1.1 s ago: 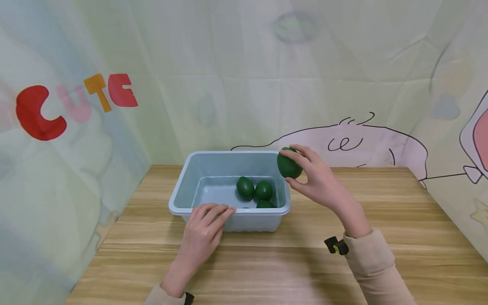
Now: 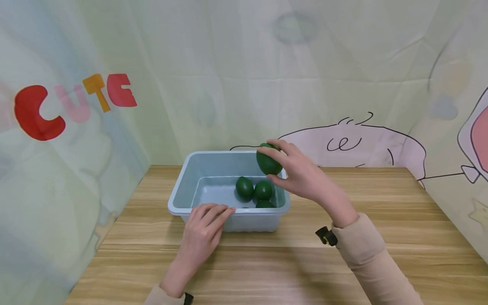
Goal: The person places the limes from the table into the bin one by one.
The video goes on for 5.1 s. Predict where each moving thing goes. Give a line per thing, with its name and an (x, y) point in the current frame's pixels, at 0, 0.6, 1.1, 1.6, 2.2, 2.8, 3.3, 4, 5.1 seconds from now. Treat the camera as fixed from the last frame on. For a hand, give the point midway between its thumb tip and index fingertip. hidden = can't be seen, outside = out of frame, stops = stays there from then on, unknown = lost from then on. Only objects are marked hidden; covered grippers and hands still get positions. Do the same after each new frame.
green lime: (269, 159) (256, 161) (247, 163) (241, 167) (234, 174) (230, 182) (229, 203) stops
right hand: (254, 163) (242, 166) (233, 169) (227, 172) (220, 179) (216, 185) (220, 185) (226, 185) unknown

